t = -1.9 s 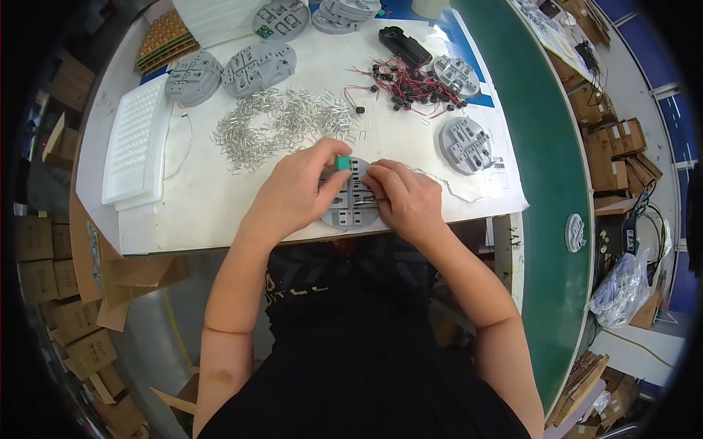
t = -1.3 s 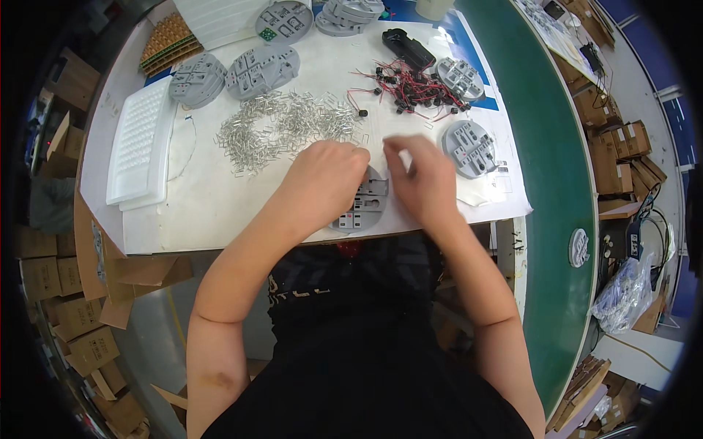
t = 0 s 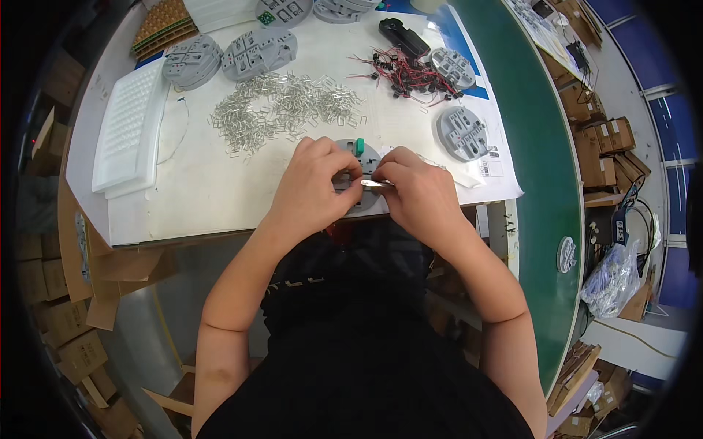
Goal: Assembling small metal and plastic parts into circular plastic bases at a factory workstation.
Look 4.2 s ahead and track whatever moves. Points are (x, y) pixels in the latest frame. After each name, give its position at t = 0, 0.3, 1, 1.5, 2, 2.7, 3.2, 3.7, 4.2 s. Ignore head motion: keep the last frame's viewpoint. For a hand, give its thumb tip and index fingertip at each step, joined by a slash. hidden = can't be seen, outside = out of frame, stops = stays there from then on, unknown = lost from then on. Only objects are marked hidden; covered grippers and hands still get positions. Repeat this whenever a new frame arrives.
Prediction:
round gray plastic base: (354, 178) (354, 178) (367, 178) (357, 171) (353, 166) (352, 165) (346, 164) (345, 164) (351, 167)
metal tweezers: (378, 184) (393, 177) (446, 154) (369, 163) (343, 168) (341, 168) (347, 164) (354, 160) (360, 156)
left hand: (355, 183)/(352, 176) (356, 185)/(352, 177) (368, 201)/(381, 133) (360, 213)/(338, 133) (360, 214)/(333, 134) (361, 210)/(335, 133) (363, 207)/(334, 134) (364, 207)/(336, 133) (342, 212)/(331, 138)
right hand: (386, 186)/(383, 180) (384, 170)/(388, 174) (457, 108)/(432, 148) (372, 170)/(389, 175) (352, 172)/(375, 181) (350, 175)/(371, 182) (347, 173)/(361, 176) (353, 182)/(352, 178) (352, 177)/(359, 166)

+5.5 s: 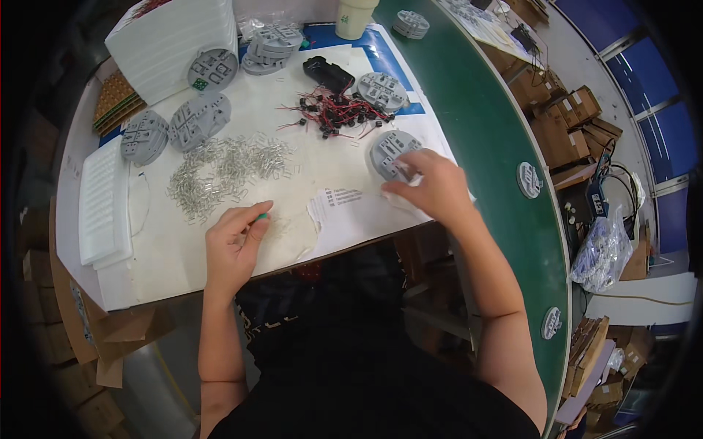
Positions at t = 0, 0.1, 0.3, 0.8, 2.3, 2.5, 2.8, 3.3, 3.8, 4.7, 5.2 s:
round gray plastic base: (395, 155) (395, 155) (402, 159) (290, 221) (295, 219) (298, 218) (302, 224) (299, 218) (290, 225) (299, 217) (290, 219)
small green block: (264, 216) (257, 219) (226, 234) (271, 211) (262, 199) (284, 192) (303, 190) (294, 188) stops
metal tweezers: (406, 168) (411, 168) (440, 157) (321, 161) (329, 232) (325, 231) (329, 227) (344, 208) (363, 182) (325, 222) (368, 202)
small black component with red wires: hidden hidden hidden hidden hidden hidden hidden (328, 124) (310, 186) (318, 217) (328, 213)
left hand: (259, 223)/(263, 204) (259, 225)/(262, 206) (233, 237)/(233, 219) (298, 246)/(280, 196) (281, 210)/(270, 183) (289, 201)/(284, 190) (299, 198)/(295, 185) (303, 201)/(299, 175) (296, 195)/(298, 185) (302, 222)/(296, 225) (310, 222)/(294, 191)
right hand: (408, 173)/(419, 157) (399, 177)/(413, 159) (427, 167)/(440, 164) (314, 176)/(317, 162) (318, 205)/(316, 194) (316, 205)/(314, 194) (320, 201)/(316, 192) (332, 136)/(335, 128) (315, 193)/(310, 179) (335, 219)/(325, 211) (327, 209)/(330, 209)

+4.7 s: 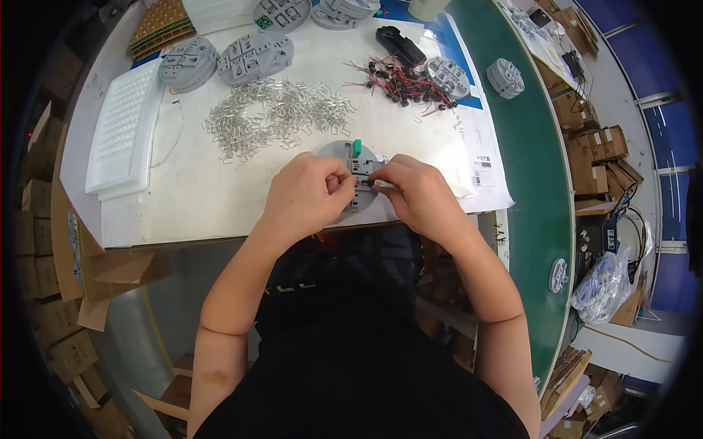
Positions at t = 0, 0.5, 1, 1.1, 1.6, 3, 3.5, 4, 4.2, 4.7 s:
round gray plastic base: (351, 178) (351, 176) (351, 176) (351, 176) (350, 176) (347, 177) (359, 179) (372, 186) (358, 149) (357, 175)
metal tweezers: (373, 189) (426, 178) (433, 195) (424, 196) (362, 194) (414, 165) (436, 156) (454, 144) (407, 146) (362, 181)
small black component with red wires: (368, 182) (382, 180) (382, 185) (377, 181) (365, 184) (371, 182) (371, 185) (376, 198) hidden hidden
left hand: (350, 185)/(342, 186) (369, 183)/(362, 148) (368, 190)/(363, 185) (363, 187)/(360, 187) (351, 182)/(342, 178) (355, 186)/(357, 177) (358, 200)/(370, 139) (361, 209)/(385, 155) (354, 203)/(355, 165) (352, 215)/(336, 140)
right hand: (384, 188)/(377, 178) (384, 176)/(384, 177) (380, 190)/(379, 174) (380, 187)/(380, 172) (378, 192)/(380, 187) (436, 124)/(399, 160) (475, 116)/(436, 144) (458, 123)/(441, 144) (418, 143)/(419, 164) (374, 180)/(390, 178)

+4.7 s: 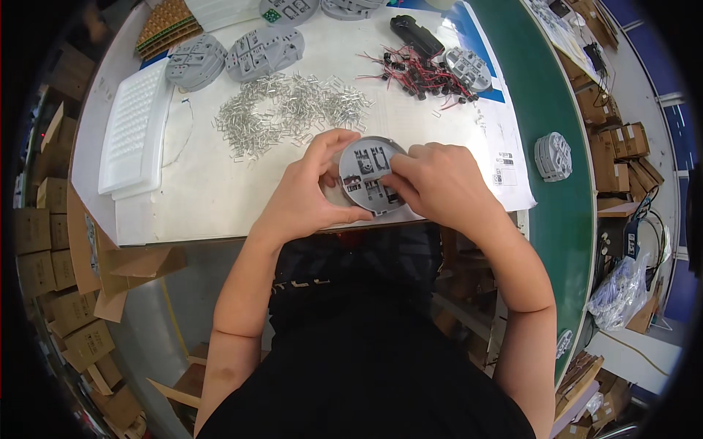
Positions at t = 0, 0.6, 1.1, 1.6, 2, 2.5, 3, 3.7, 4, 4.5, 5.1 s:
round gray plastic base: (372, 173) (375, 179) (376, 182) (376, 183) (376, 182) (399, 186) (584, 153) (594, 199) stops
small green block: hidden hidden hidden hidden hidden hidden (324, 164) hidden hidden hidden (356, 160)
metal tweezers: (379, 179) (377, 186) (372, 188) (377, 193) (382, 197) (387, 202) (596, 141) (576, 149) (565, 153) (541, 162) (452, 97)
stack of round gray plastic bases: (552, 157) (552, 157) (552, 157) (552, 157) (552, 157) (552, 157) (552, 157) (578, 230) (519, 145) (508, 143) (508, 143)
round gray plastic base: hidden hidden hidden hidden hidden hidden (557, 221) (560, 226) (506, 138) (510, 136) (368, 174)
left hand: (368, 214)/(351, 137) (363, 220)/(361, 134) (363, 222)/(366, 138) (361, 223)/(367, 139) (362, 221)/(367, 138) (350, 197)/(350, 156) (319, 171)/(328, 155) (329, 175)/(332, 166) (330, 180)/(331, 170) (334, 177)/(331, 169) (364, 212)/(361, 150)
right hand: (391, 178)/(408, 175) (385, 189)/(402, 184) (381, 190)/(394, 188) (386, 191)/(392, 186) (397, 194)/(392, 187) (382, 218)/(383, 190) (588, 140)/(589, 142) (540, 238)/(577, 217) (506, 174)/(538, 128) (523, 150)/(526, 153) (439, 117)/(444, 113)

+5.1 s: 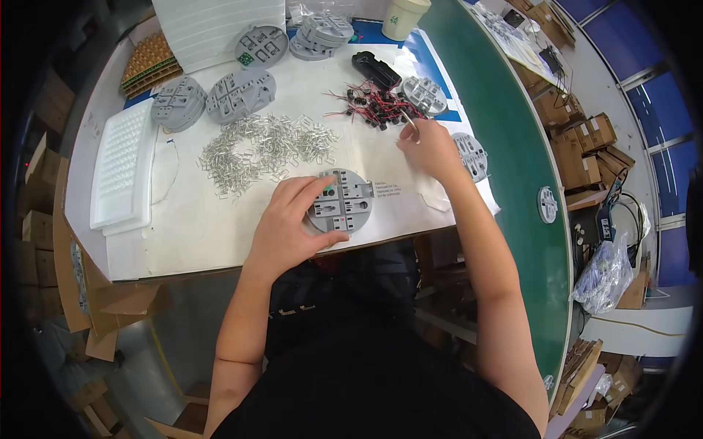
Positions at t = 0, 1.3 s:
metal tweezers: (411, 123) (357, 140)
right hand: (401, 142)/(406, 138) (350, 175)/(352, 158)

